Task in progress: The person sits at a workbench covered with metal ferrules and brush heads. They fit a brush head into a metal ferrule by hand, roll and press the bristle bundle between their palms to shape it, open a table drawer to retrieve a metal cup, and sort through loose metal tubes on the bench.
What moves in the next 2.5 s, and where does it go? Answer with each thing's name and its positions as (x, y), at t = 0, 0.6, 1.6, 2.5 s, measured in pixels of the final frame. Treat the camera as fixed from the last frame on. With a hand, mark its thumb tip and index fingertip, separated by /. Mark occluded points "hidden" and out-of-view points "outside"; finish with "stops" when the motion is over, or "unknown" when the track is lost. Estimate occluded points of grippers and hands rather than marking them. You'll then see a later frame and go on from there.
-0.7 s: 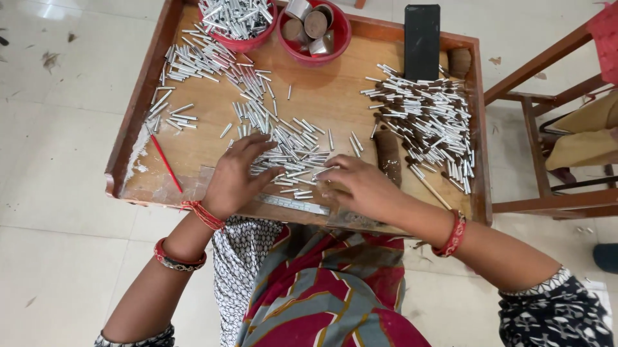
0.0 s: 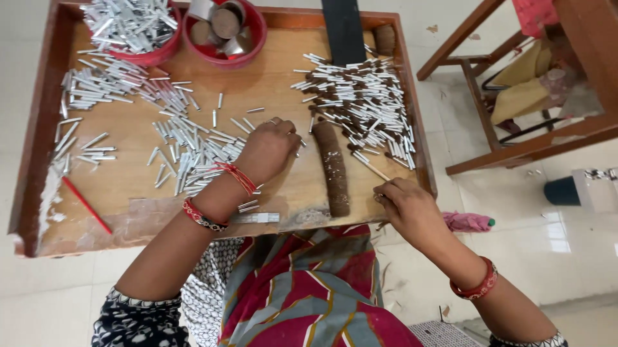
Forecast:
small silver metal ferrule tube: hidden (288, 153) (340, 244) hidden
left hand: (296, 149)/(298, 143) (281, 155)/(282, 151) (328, 254)/(328, 236) (273, 212)/(275, 190)
right hand: (385, 200)/(380, 192) (380, 206)/(379, 191) (351, 241)/(340, 254) (346, 247)/(340, 235)

